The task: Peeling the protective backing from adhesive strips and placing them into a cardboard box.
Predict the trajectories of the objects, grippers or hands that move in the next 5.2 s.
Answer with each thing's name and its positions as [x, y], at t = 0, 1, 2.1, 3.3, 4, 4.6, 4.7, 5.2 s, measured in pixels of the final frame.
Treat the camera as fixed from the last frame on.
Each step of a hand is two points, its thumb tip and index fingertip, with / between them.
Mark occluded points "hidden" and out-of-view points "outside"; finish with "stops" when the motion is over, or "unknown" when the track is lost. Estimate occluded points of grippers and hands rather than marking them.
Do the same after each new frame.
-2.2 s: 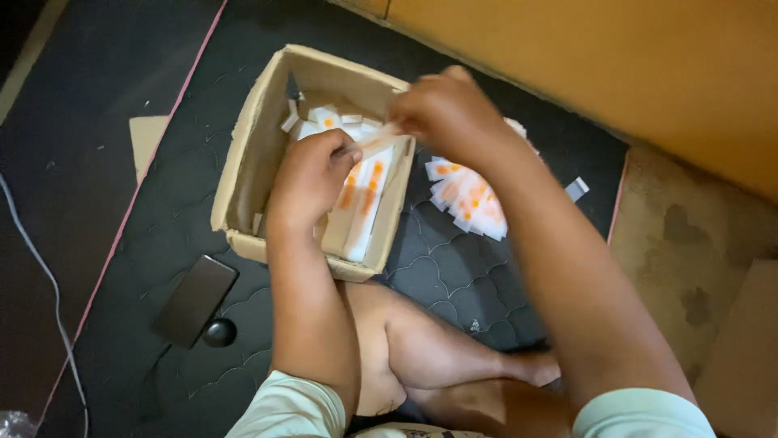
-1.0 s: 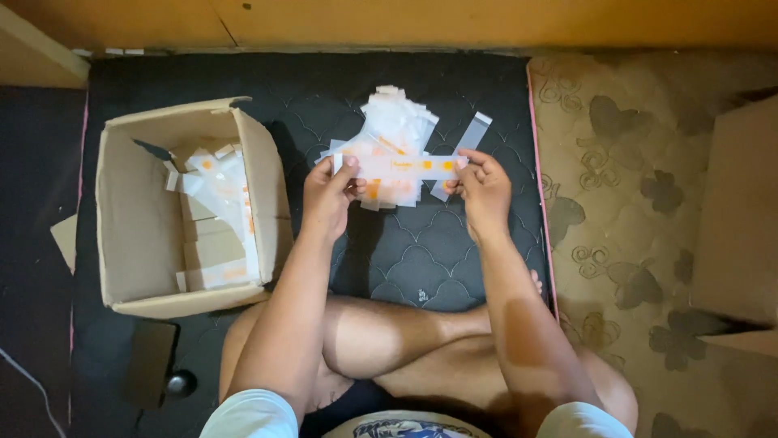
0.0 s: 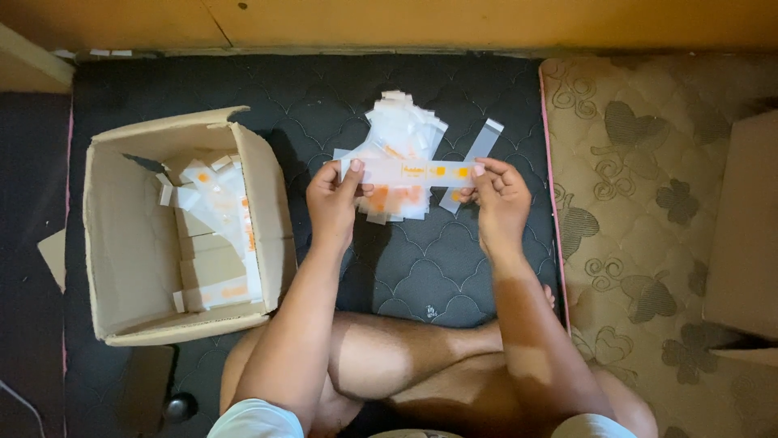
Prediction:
translucent plastic strip with orange print: [408, 173] [417, 194] [408, 196] [417, 171] [428, 162] [427, 165] [427, 165] [418, 159]
left hand: [355, 165]/[360, 169] [422, 202]/[420, 183] [393, 184]/[392, 160] [375, 166]/[368, 156] [369, 168]/[380, 174] [362, 164]/[374, 162] [363, 164]/[376, 162] [345, 162]/[360, 151]
right hand: [478, 169]/[478, 159] [453, 179]/[454, 172] [407, 220]/[406, 208] [545, 176]/[473, 168] [468, 176]/[457, 171] [478, 172]/[469, 177] [478, 172]/[469, 176] [492, 167]/[494, 161]

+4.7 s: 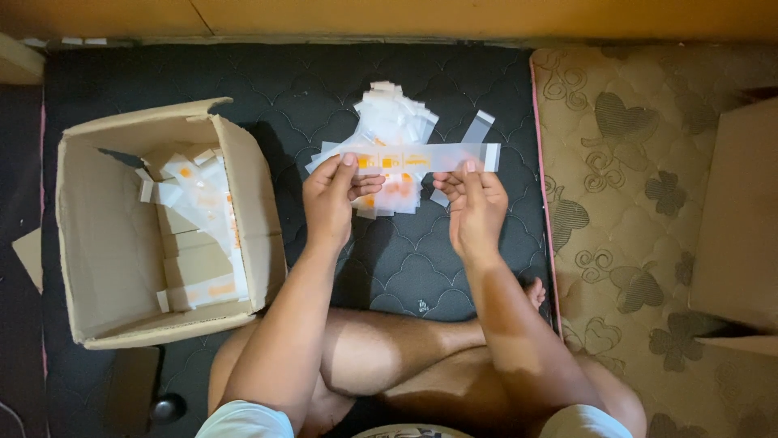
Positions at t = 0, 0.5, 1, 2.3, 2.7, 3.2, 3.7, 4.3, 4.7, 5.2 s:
translucent plastic strip with orange print: [417, 158] [407, 152] [420, 152] [420, 157] [421, 175] [446, 184] [434, 166] [430, 166] [429, 167] [430, 190]
left hand: [351, 157]/[365, 155] [332, 155]/[347, 144] [344, 156]/[347, 147] [350, 160]/[349, 152] [376, 169]/[376, 165] [397, 180]/[397, 175] [360, 164]/[359, 159] [357, 164]/[356, 159] [354, 165]/[354, 160] [356, 163]/[361, 154]
right hand: [469, 165]/[460, 169] [483, 159]/[485, 154] [502, 155]/[500, 150] [487, 155]/[490, 147] [454, 174]/[462, 156] [411, 183]/[410, 174] [466, 164]/[456, 149] [476, 161]/[462, 148] [473, 162]/[459, 149] [459, 166]/[450, 159]

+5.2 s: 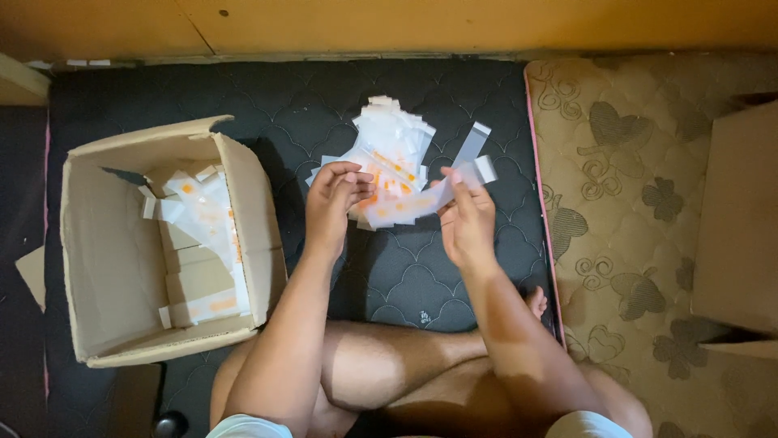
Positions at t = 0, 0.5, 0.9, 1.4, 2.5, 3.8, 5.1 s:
translucent plastic strip with orange print: [428, 201] [399, 231] [399, 231] [384, 230] [378, 225] [401, 173] [407, 173]
left hand: [354, 177]/[359, 167] [388, 190]/[390, 192] [398, 198]/[397, 196] [366, 173]/[366, 175] [355, 169]/[354, 169] [330, 175]/[333, 168] [336, 174]/[341, 169]
right hand: [456, 177]/[447, 170] [392, 213]/[388, 211] [391, 217]/[386, 211] [372, 274]/[368, 264] [371, 285]/[365, 277] [461, 172]/[456, 174] [466, 170]/[459, 175]

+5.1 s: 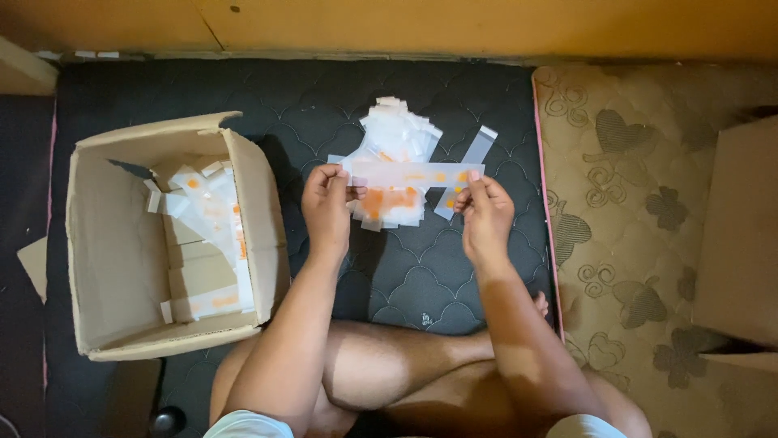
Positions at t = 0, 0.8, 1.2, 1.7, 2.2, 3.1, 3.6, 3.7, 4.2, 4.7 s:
translucent plastic strip with orange print: [413, 175] [423, 169] [436, 168] [433, 182] [412, 175] [415, 182] [401, 153] [385, 154] [375, 169] [375, 169]
left hand: [343, 174]/[348, 170] [361, 175]/[341, 148] [365, 176]/[366, 167] [365, 177]/[363, 171] [344, 171]/[344, 164] [398, 203]/[402, 194] [386, 191]/[387, 183] [372, 186]/[371, 177] [364, 188]/[363, 185] [373, 196]/[367, 194]
right hand: [473, 174]/[465, 179] [477, 175]/[505, 148] [498, 173]/[497, 159] [454, 179]/[451, 176] [474, 174]/[467, 168] [420, 195]/[417, 186] [416, 161]/[414, 156] [404, 170]/[403, 152] [430, 180]/[428, 167] [403, 189]/[391, 174]

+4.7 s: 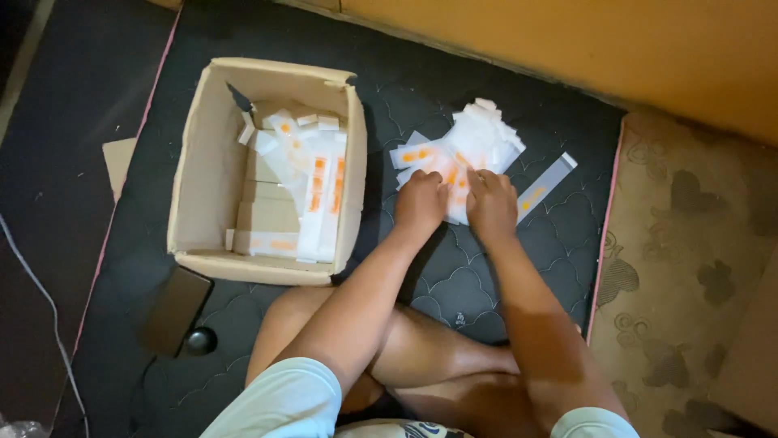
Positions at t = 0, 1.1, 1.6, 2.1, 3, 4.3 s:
translucent plastic strip with orange print: hidden [290, 172] [285, 162] [459, 174] [514, 185] [497, 177]
left hand: [447, 187]/[440, 184] [292, 223]/[288, 206] [278, 182]/[283, 175] [402, 171]/[397, 155] [464, 170]/[464, 169] [447, 158]/[447, 154]
right hand: [474, 189]/[469, 172] [313, 163]/[306, 167] [292, 150]/[284, 154] [531, 182]/[541, 156] [579, 204]/[590, 189] [568, 197]/[555, 186]

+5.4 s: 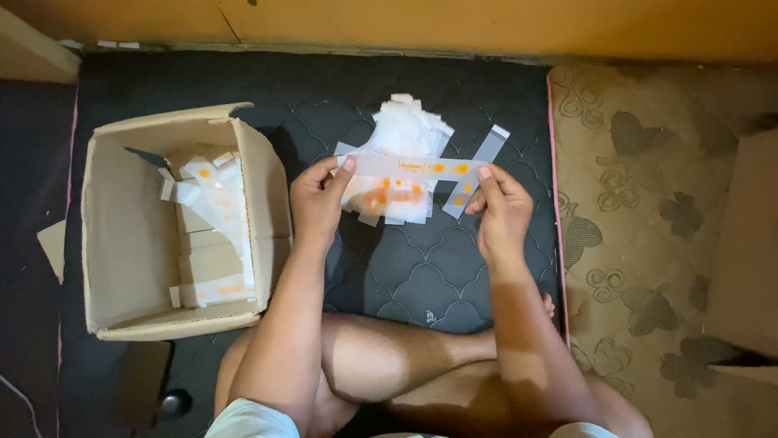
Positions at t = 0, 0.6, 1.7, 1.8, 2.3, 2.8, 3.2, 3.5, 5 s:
translucent plastic strip with orange print: [416, 168] [414, 170] [417, 170] [418, 169] [418, 170] [422, 166] [444, 183] [449, 191] [428, 170]
left hand: [351, 162]/[348, 160] [351, 167]/[330, 135] [355, 164]/[352, 156] [355, 163]/[353, 155] [358, 164]/[355, 157] [354, 164]/[352, 155] [392, 180]/[388, 171] [398, 185]/[395, 177] [356, 166]/[358, 161]
right hand: [483, 172]/[483, 162] [478, 174]/[495, 155] [485, 172]/[490, 166] [485, 171]/[489, 165] [485, 172]/[489, 165] [526, 175]/[519, 155] [498, 198]/[452, 185] [417, 198]/[420, 186] [476, 179]/[469, 176]

